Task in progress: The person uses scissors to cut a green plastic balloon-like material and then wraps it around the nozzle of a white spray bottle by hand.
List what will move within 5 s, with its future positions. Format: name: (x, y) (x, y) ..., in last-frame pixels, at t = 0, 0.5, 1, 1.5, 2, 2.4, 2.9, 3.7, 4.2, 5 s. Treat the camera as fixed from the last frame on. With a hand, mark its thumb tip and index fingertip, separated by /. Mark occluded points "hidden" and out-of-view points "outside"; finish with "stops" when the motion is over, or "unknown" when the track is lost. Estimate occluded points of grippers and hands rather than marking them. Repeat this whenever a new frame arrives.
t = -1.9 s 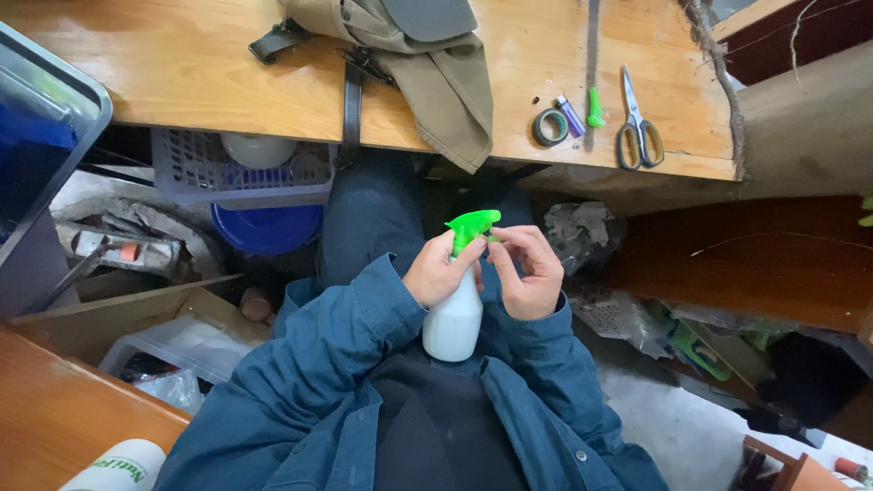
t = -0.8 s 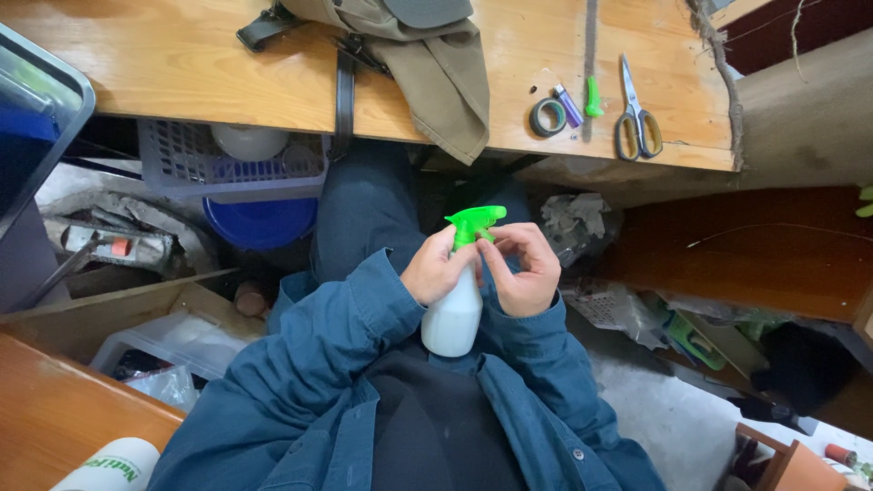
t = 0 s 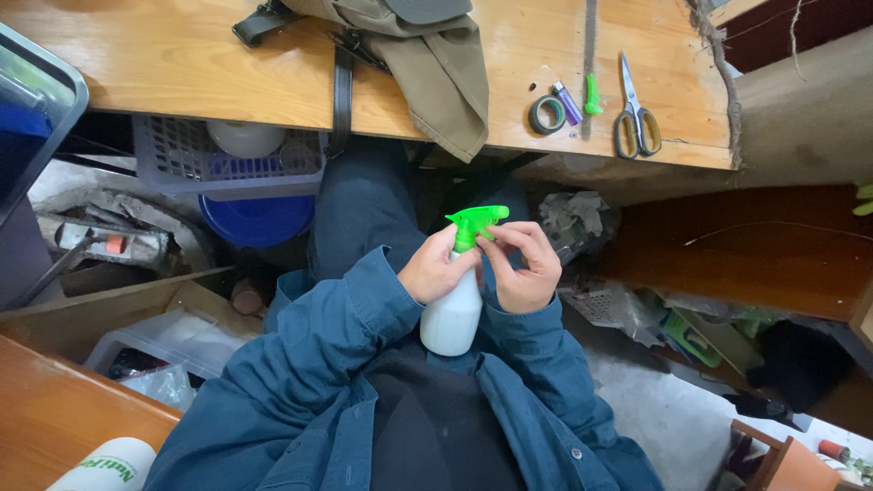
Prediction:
left hand: (486, 260)/(487, 252) (489, 260)/(486, 252) (489, 257)/(484, 251) (487, 244)/(487, 251) (486, 248)/(489, 250) (488, 250)/(490, 249) (486, 251)/(488, 248) (493, 244)/(486, 248) (486, 252)/(483, 255) (477, 258)/(472, 263)
right hand: (479, 235)/(490, 227) (480, 234)/(495, 228) (480, 240)/(496, 228) (506, 234)/(500, 221) (489, 239)/(500, 222) (488, 236)/(502, 225) (489, 235)/(499, 229) (489, 234)/(483, 233) (481, 243)/(480, 247) (477, 250)/(472, 256)

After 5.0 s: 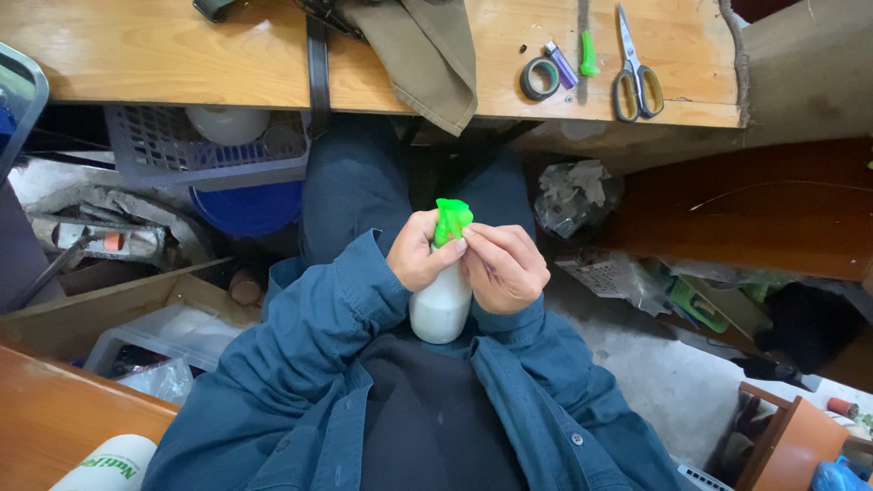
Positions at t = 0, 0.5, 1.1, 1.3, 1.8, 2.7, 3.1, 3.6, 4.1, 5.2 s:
white spray bottle with green head: (443, 280) (444, 280) (442, 271) (442, 270) (438, 274) (423, 286) (424, 287) (431, 274) (370, 183) (343, 149)
left hand: (470, 238)/(465, 243) (468, 235)/(466, 243) (463, 201)/(472, 225) (464, 200)/(471, 224) (459, 208)/(470, 224) (406, 189)/(446, 234) (405, 190)/(443, 240) (427, 192)/(454, 234) (398, 119)/(375, 140) (371, 86)/(338, 109)
right hand: (466, 230)/(462, 237) (462, 224)/(462, 230) (456, 226)/(460, 212) (454, 226)/(459, 211) (453, 231)/(458, 217) (463, 249)/(461, 227) (454, 256)/(455, 229) (462, 243)/(458, 225) (451, 216)/(450, 201) (434, 224)/(430, 217)

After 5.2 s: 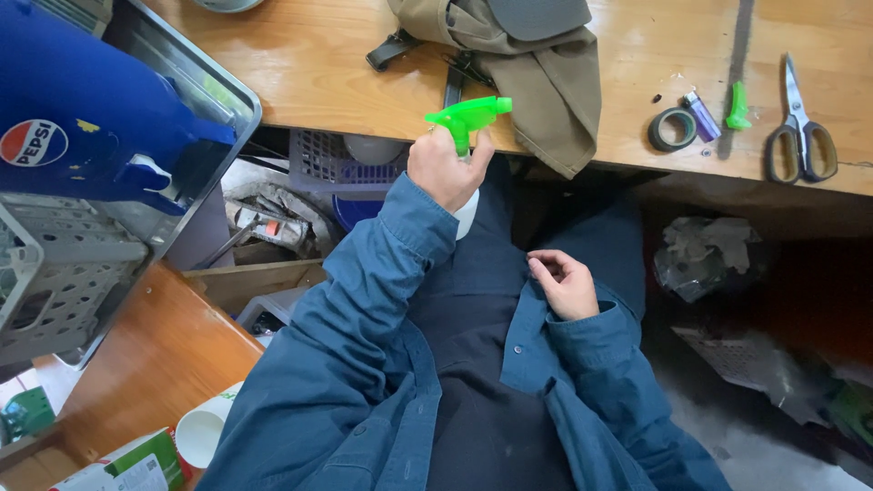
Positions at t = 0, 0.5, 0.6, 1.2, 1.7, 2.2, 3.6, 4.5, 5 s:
white spray bottle with green head: (458, 184) (464, 185) (466, 186) (469, 188) (468, 209) (496, 267) (516, 303) (522, 314) (523, 313)
green plastic trigger lever: (738, 108) (738, 108) (738, 108) (738, 108) (738, 108) (734, 103) (585, 262) (587, 302) (583, 302)
left hand: (492, 132)/(461, 150) (503, 137)/(464, 153) (497, 136)/(463, 152) (510, 141)/(471, 155) (502, 148)/(478, 160) (499, 200)/(508, 227) (527, 251)/(560, 210) (543, 283)/(574, 213) (544, 281)/(568, 208)
right hand: (533, 263)/(530, 255) (533, 262)/(530, 254) (533, 262)/(531, 254) (531, 260)/(529, 252) (583, 224)/(582, 223) (731, 111)/(754, 103) (592, 259)/(576, 259) (540, 280)/(550, 264) (541, 271)/(549, 263)

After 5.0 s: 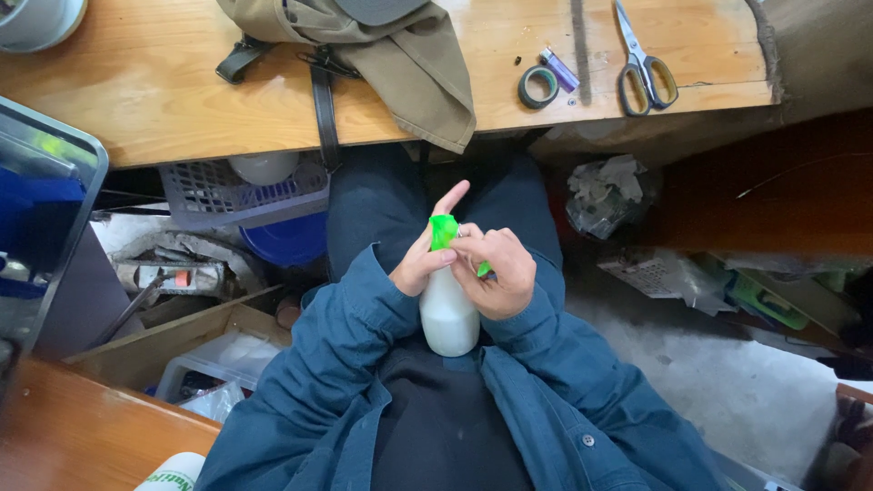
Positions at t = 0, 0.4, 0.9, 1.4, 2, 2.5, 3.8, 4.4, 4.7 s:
green plastic trigger lever: (484, 267) (488, 258) (486, 256) (483, 256) (488, 250) (492, 249) (499, 249) stops
left hand: (456, 257)/(462, 181) (463, 252)/(451, 182) (451, 243)/(465, 220) (435, 214)/(460, 218) (436, 214)/(458, 212) (436, 212)/(458, 208) (437, 210)/(457, 206) (438, 211)/(459, 206) (443, 220)/(460, 206)
right hand: (447, 249)/(451, 239) (452, 246)/(459, 233) (449, 240)/(457, 235) (450, 235)/(455, 229) (453, 234)/(463, 226) (454, 235)/(465, 226) (463, 235)/(474, 226) stops

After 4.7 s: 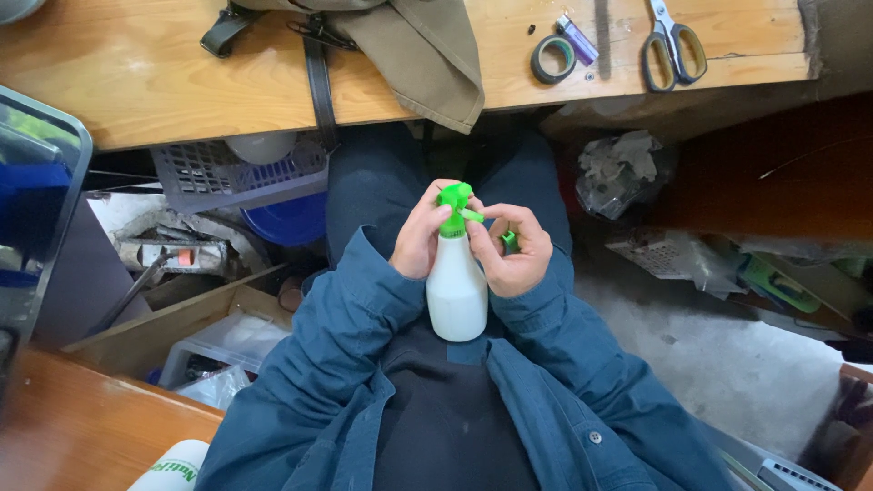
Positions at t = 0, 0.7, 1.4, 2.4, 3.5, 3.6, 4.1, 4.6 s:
white spray bottle with green head: (456, 270) (461, 275) (460, 283) stops
green plastic trigger lever: (510, 240) (517, 239) (521, 250) (538, 283) (533, 288) (533, 288) (530, 296) (527, 298)
left hand: (449, 206)/(467, 191) (469, 226)/(461, 205) (478, 248)/(467, 238) (484, 267)/(473, 256) (486, 275)/(479, 260) stops
right hand: (472, 222)/(483, 212) (480, 222)/(484, 211) (476, 243)/(485, 231) (489, 261)/(489, 253) (488, 271)/(488, 261) (487, 271)/(488, 260) stops

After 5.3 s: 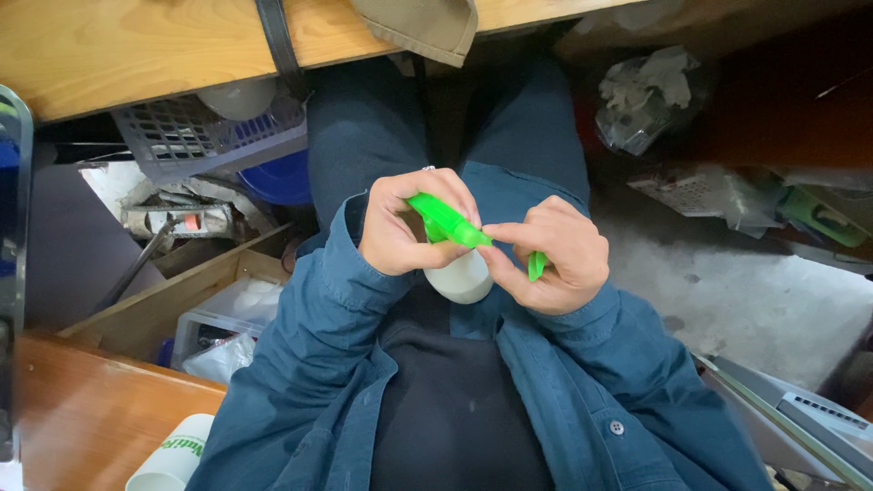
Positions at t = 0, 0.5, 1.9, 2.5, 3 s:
green plastic trigger lever: (536, 265) (536, 268) (551, 240) (547, 229) (544, 229)
right hand: (479, 241)/(485, 231) (480, 242)/(485, 233) (491, 233)/(504, 236) (495, 222)/(504, 229) (498, 218)/(512, 239)

